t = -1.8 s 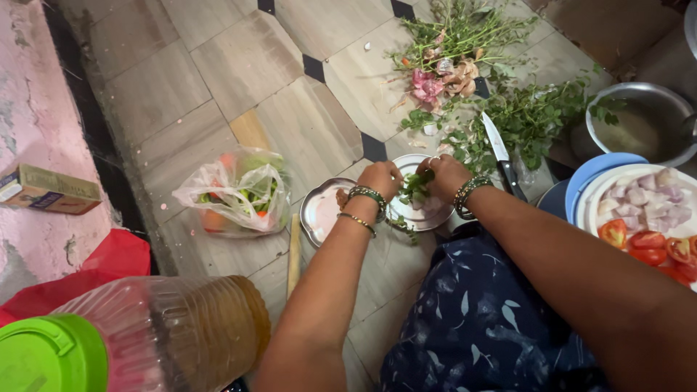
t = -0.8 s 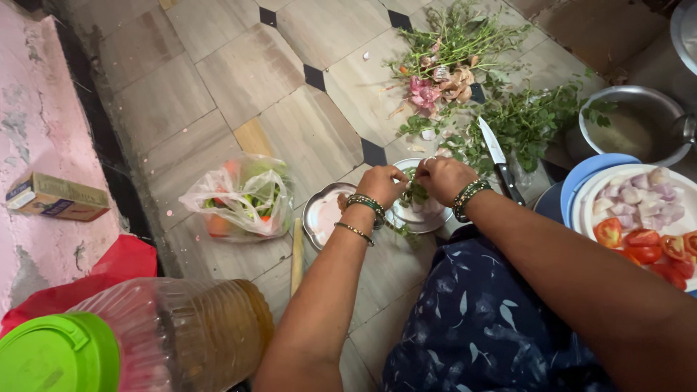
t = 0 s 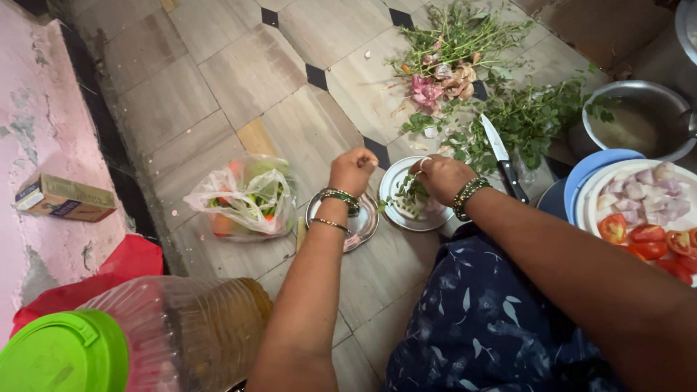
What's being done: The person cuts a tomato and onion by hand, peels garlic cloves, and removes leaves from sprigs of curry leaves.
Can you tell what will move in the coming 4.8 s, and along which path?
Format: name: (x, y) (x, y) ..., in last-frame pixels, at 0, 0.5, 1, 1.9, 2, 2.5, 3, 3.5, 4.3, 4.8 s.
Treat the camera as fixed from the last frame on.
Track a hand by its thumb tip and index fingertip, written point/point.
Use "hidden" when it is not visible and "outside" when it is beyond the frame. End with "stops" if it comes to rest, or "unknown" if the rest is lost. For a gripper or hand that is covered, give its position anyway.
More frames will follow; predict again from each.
small handful of green herb leaves: (411, 189) (393, 192) (403, 194) (406, 184) (406, 185) (409, 181) (412, 179) (415, 178) (410, 177) (418, 181)
bunch of curry leaf sprigs: (535, 114) (535, 114) (535, 114) (535, 114) (535, 114) (535, 114) (556, 93) (530, 50) (421, 84) (411, 97)
left hand: (375, 165)/(375, 162) (373, 154)/(372, 153) (335, 146)/(335, 144) (367, 78)/(367, 82) (375, 62)/(378, 67) (434, 75)/(428, 47) (558, 108)/(580, 85) (538, 14)/(538, 15) (413, 30)/(422, 27) (405, 49)/(423, 33)
right hand: (417, 176)/(413, 173) (393, 195)/(390, 185) (405, 179)/(410, 179) (419, 184)/(418, 179) (414, 185)/(420, 181) (420, 182)/(419, 169) (416, 188)/(415, 183) (419, 188)/(427, 177) (418, 189)/(425, 177) (457, 132)/(484, 100)

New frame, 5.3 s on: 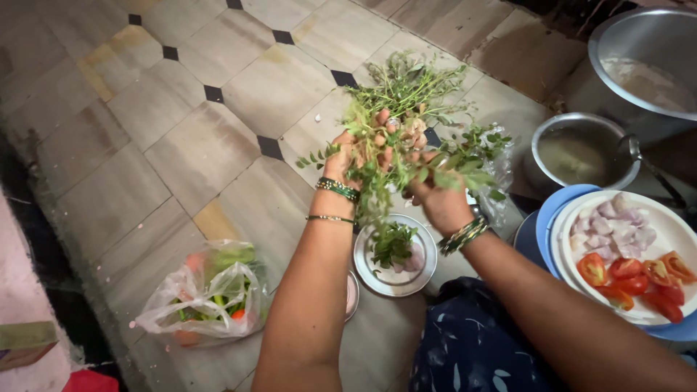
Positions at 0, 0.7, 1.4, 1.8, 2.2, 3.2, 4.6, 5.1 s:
bunch of curry leaf sprigs: (381, 169) (371, 156) (246, 188) (261, 209) (375, 218) (567, 304) (537, 377) (518, 372)
left hand: (368, 121)/(385, 115) (354, 96)/(368, 92) (207, 153)/(212, 138) (216, 176)/(220, 166) (343, 166)/(354, 160) (572, 300)/(587, 264) (551, 355)/(545, 347) (514, 339)/(513, 328)
right hand: (411, 179)/(410, 165) (383, 158)/(383, 138) (460, 106)/(460, 92) (439, 160)/(432, 106) (460, 191)/(454, 161) (650, 306)/(636, 296) (562, 360)/(559, 334) (554, 366)/(554, 350)

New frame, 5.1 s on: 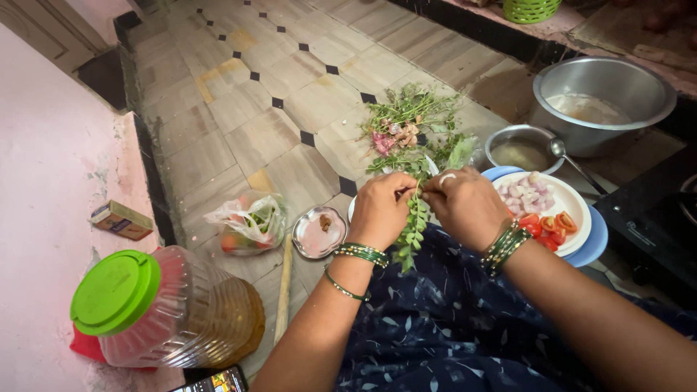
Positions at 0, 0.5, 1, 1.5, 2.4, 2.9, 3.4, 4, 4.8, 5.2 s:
bunch of curry leaf sprigs: (415, 216) (421, 212) (414, 213) (381, 211) (389, 209) (372, 211) (384, 205) (389, 193) (398, 198) (466, 177)
left hand: (412, 192)/(412, 186) (406, 193)/(415, 175) (401, 193)/(407, 186) (385, 181)/(383, 176) (385, 183)/(399, 182) (386, 181)/(391, 176) (403, 189)/(400, 186) (387, 172)/(387, 169) (413, 192)/(409, 191) (385, 158)/(395, 159)
right hand: (425, 197)/(428, 193) (424, 194)/(423, 188) (431, 185)/(432, 184) (490, 142)/(485, 148) (420, 185)/(424, 179) (458, 146)/(455, 158) (409, 188)/(414, 181) (454, 149)/(454, 161) (416, 183)/(425, 178) (458, 152)/(457, 157)

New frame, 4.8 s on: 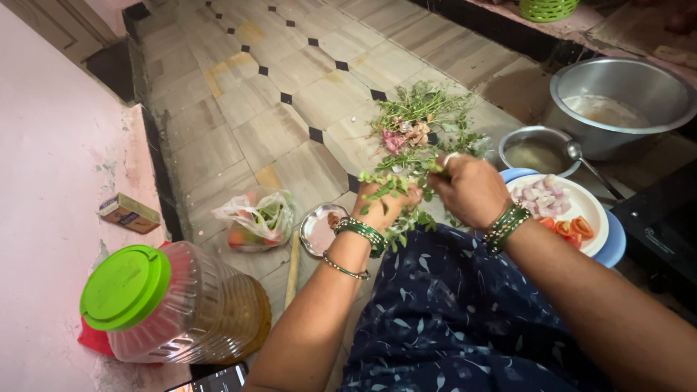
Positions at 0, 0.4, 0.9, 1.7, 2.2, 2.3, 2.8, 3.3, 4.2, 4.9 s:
bunch of curry leaf sprigs: (407, 198) (476, 178) (434, 212) (425, 177) (426, 191) (437, 187) (437, 216) (440, 192) (441, 244) (446, 198)
small leafy sprig: hidden hidden hidden hidden hidden hidden (395, 202) (407, 182) (352, 183) hidden
left hand: (422, 193)/(418, 192) (395, 157)/(405, 159) (406, 158)/(420, 156) (412, 168)/(406, 166) (402, 179)/(402, 179) (394, 182)/(394, 182) (398, 171)/(401, 172) (411, 184)/(414, 184) (338, 190)/(336, 186) (413, 134)/(418, 130)
right hand: (426, 184)/(435, 178) (470, 153)/(468, 159) (413, 187)/(411, 185) (421, 177)/(437, 166) (418, 175)/(427, 163) (436, 160)/(449, 155) (413, 196)/(415, 189) (423, 185)/(439, 187) (419, 229)/(448, 233) (433, 175)/(426, 175)

